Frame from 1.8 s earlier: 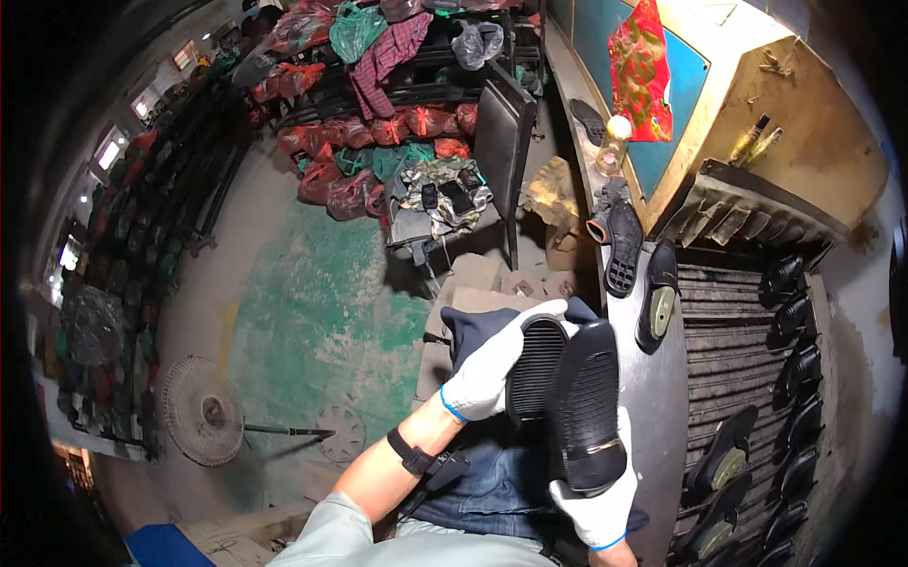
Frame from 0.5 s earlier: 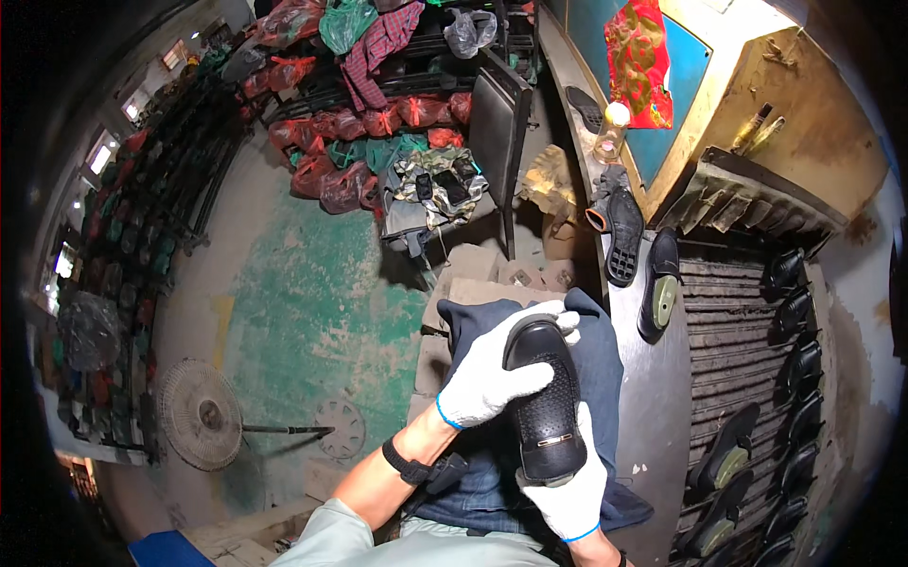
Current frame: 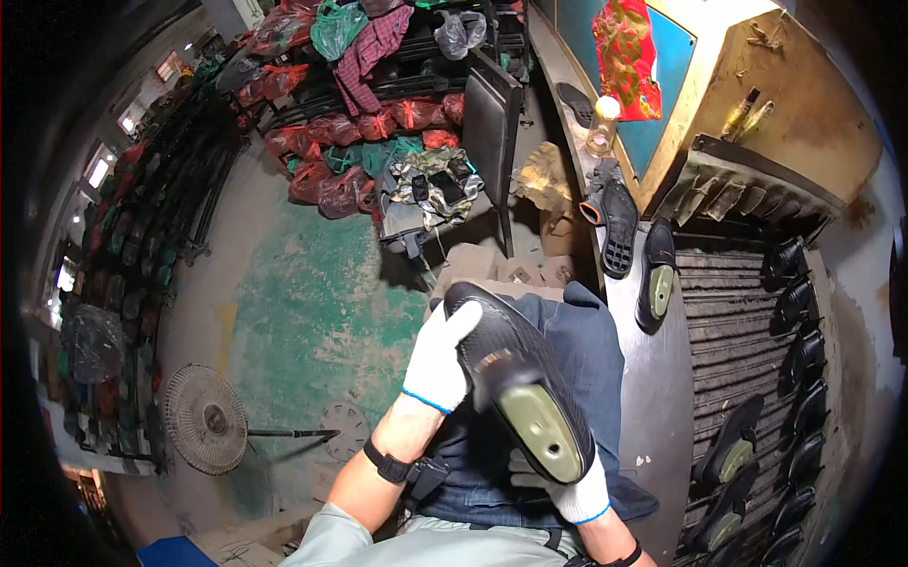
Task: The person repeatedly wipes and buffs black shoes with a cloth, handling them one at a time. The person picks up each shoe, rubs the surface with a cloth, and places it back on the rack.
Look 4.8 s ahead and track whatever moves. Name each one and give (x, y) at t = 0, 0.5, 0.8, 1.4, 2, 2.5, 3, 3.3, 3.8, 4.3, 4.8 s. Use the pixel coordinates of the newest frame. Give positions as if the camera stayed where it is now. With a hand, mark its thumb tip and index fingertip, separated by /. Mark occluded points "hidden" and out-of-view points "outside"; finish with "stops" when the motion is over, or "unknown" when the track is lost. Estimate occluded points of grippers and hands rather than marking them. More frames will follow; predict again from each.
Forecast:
black loafer on green last: (518, 383) (521, 386) (534, 388) (556, 388) (537, 413) (535, 439) (535, 438) (531, 438) (529, 439) (531, 425) (590, 380)
black rubber sole: (463, 295) (602, 396) (589, 396) (594, 387) (567, 402) (564, 429) (564, 432) (562, 428) (561, 439) (562, 424) (558, 382)
left hand: (473, 309)/(484, 302) (485, 365)/(524, 347) (482, 373)/(526, 339) (533, 367)/(547, 352) (513, 417)/(506, 387) (533, 440)/(545, 426) (534, 441)/(543, 427) (532, 439)/(540, 425) (530, 455)/(522, 427) (533, 461)/(514, 425) (567, 477)/(579, 421)
right hand: (573, 434)/(538, 427) (594, 433)/(624, 352) (617, 418)/(591, 359) (606, 391)/(589, 350) (550, 454)/(577, 406) (558, 470)/(569, 430) (568, 466)/(571, 433) (561, 465)/(568, 426) (621, 392)/(590, 369) (601, 373)/(568, 345) (585, 446)/(585, 394)

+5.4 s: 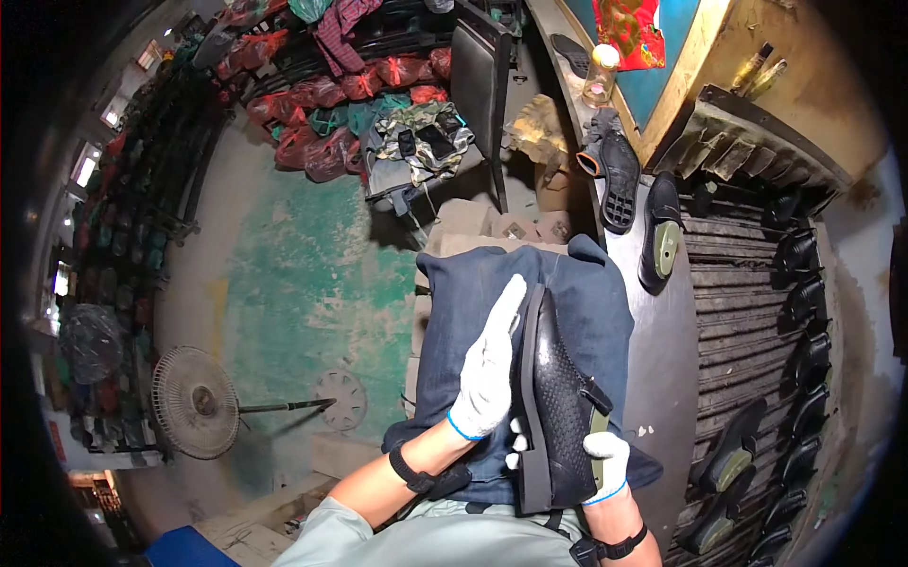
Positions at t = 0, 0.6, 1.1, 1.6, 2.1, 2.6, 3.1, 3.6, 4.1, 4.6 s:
black loafer on green last: (565, 401) (547, 400) (545, 396) (559, 414) (552, 419) (557, 426) (558, 385) (559, 346) (548, 368) (557, 333)
black rubber sole: (531, 401) (513, 419) (510, 428) (523, 416) (518, 423) (527, 462) (522, 403) (523, 350) (516, 330) hidden
left hand: (502, 329)/(518, 288) (508, 334)/(508, 315) (499, 350)/(503, 324) (508, 296)/(542, 289) (518, 302)/(538, 310) (521, 368)/(523, 319) (509, 337)/(508, 298) (533, 374)/(522, 323) (561, 342)/(545, 283) (556, 313)/(540, 268)
right hand: (591, 443)/(534, 408) (549, 466)/(548, 390) (527, 461)/(559, 383) (582, 459)/(533, 420) (580, 445)/(525, 416) (580, 426)/(523, 410) (577, 405)/(543, 378) (536, 425)/(588, 349) (526, 434)/(582, 373) (541, 430)/(585, 358)

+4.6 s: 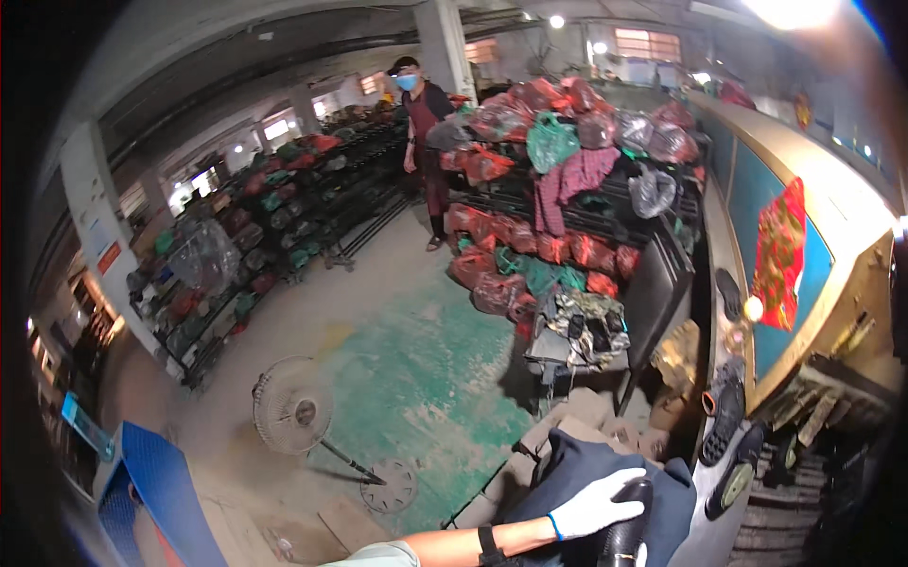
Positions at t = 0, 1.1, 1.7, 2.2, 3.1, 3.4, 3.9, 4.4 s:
black loafer on green last: (624, 527) outside stops
black loafer on green last: (785, 453) (785, 453) (785, 453) (785, 453) (785, 453) (785, 453) (790, 468) (787, 506)
black rubber sole: hidden (805, 444) (805, 444) (814, 451) (728, 492) (625, 530) (616, 518) (617, 529)
left hand: (636, 511)/(639, 476) (628, 509)/(640, 495) (596, 513)/(608, 501) (602, 510)/(615, 501) (642, 525)/(659, 502) (613, 549)/(629, 532) (640, 490)/(654, 485) (652, 476)/(672, 476)
right hand: outside/(640, 548) (705, 559)/(748, 545) (735, 490)/(769, 482) (801, 465)/(807, 460) outside/(686, 548) (733, 530)/(754, 518) (781, 475)/(795, 475) (783, 543)/(775, 526)

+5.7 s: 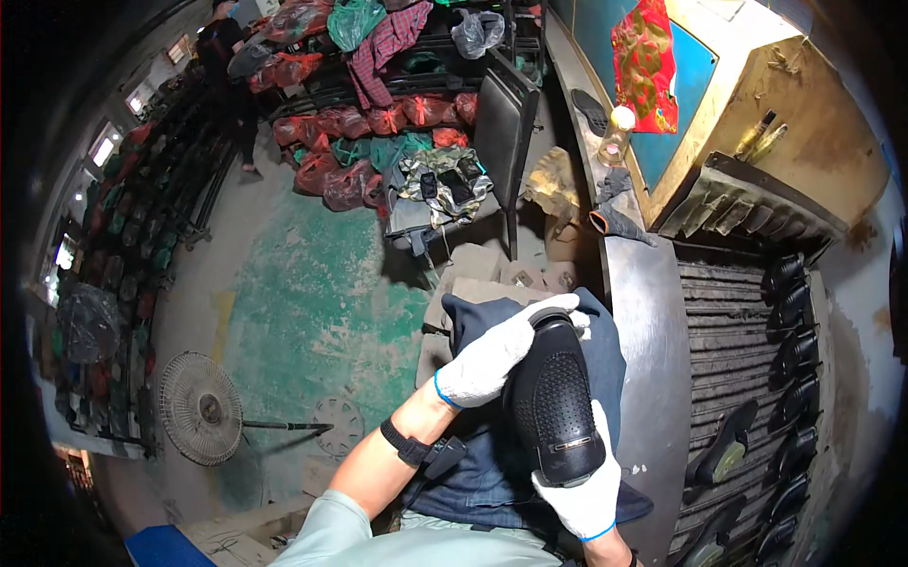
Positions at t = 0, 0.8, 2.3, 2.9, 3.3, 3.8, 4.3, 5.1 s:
black loafer on green last: (558, 401) (556, 392) (529, 381) (565, 377) (593, 388) (594, 398) (549, 436) (546, 425)
black rubber sole: (516, 390) (522, 347) (611, 405) (605, 395) (622, 397) (618, 404) (578, 434) (573, 428)
left hand: (542, 330)/(573, 302) (563, 365)/(567, 300) (553, 411)/(556, 379) (531, 344)/(559, 342) (567, 364)/(580, 351) (570, 388)/(578, 366) (543, 438)/(532, 417) (546, 444)/(545, 423)
right hand: (533, 479)/(590, 406) (528, 461)/(583, 399) (602, 435)/(633, 359) (633, 401)/(608, 360) (646, 402)/(613, 362) (629, 412)/(607, 368) (588, 468)/(588, 436) (578, 462)/(577, 439)

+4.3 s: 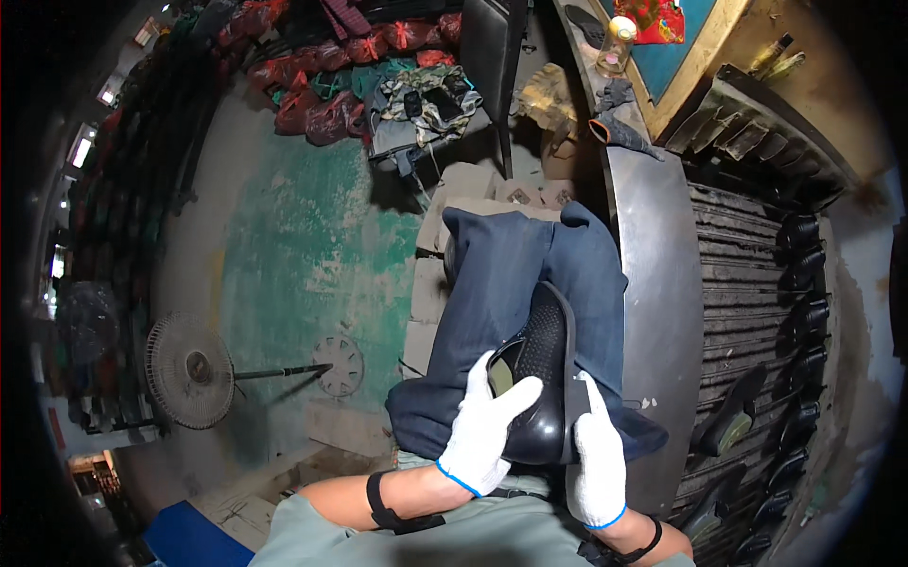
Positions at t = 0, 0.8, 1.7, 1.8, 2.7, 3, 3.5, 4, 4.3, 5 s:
black loafer on green last: (535, 380) (534, 366) (518, 356) (518, 353) (602, 347) (587, 347) (587, 346) (578, 346) (578, 349) (615, 270)
black rubber sole: (572, 376) (566, 364) (552, 360) (550, 357) (563, 361) (550, 362) (556, 353) (549, 386) (547, 373) (556, 291)
left hand: (530, 380)/(520, 353) (537, 385)/(536, 359) (520, 419)/(505, 363) (522, 416)/(505, 362) (567, 333)/(553, 285) (567, 325)/(556, 294) (543, 296)/(546, 258) (557, 289)/(557, 259) (554, 308)/(547, 266) (538, 305)/(576, 305)
right hand: (582, 418)/(584, 377) (572, 409)/(572, 380) (590, 300)/(563, 275) (580, 300)/(561, 272) (623, 375)/(573, 336) (610, 382)/(564, 347) (612, 378)/(539, 373) (601, 358)/(552, 344) (594, 354)/(560, 346) (567, 351)/(616, 291)

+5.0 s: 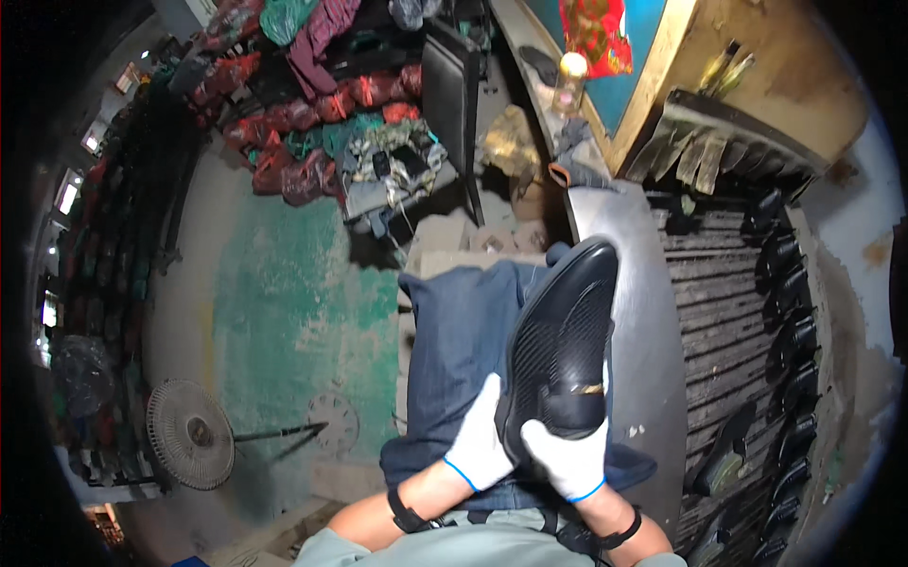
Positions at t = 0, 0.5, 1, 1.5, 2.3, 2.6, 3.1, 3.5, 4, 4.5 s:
black loafer on green last: (565, 347) (543, 351) (552, 367) (736, 378) (744, 376) stops
black rubber sole: (509, 369) (498, 342) (494, 360) (712, 390) stops
black rubber sole: hidden hidden hidden hidden (700, 202) (631, 219) (496, 361) (502, 343) (511, 343) (512, 343)
left hand: (498, 378)/(537, 372) (497, 357)/(514, 336) (545, 325)/(533, 275) (472, 326)/(480, 303) (469, 312)/(482, 325) (494, 274)/(525, 264) (487, 354)/(489, 323) (491, 321)/(491, 309) (498, 321)/(506, 309) (503, 322)/(511, 307)
right hand: (522, 427)/(571, 362) (508, 430)/(575, 357) (527, 439)/(572, 369) (722, 387)/(734, 384) (679, 193)/(706, 183) (603, 299)/(632, 270) (665, 230)/(695, 228) (698, 272)/(726, 252) (720, 446)/(758, 426) (725, 436)/(760, 430)

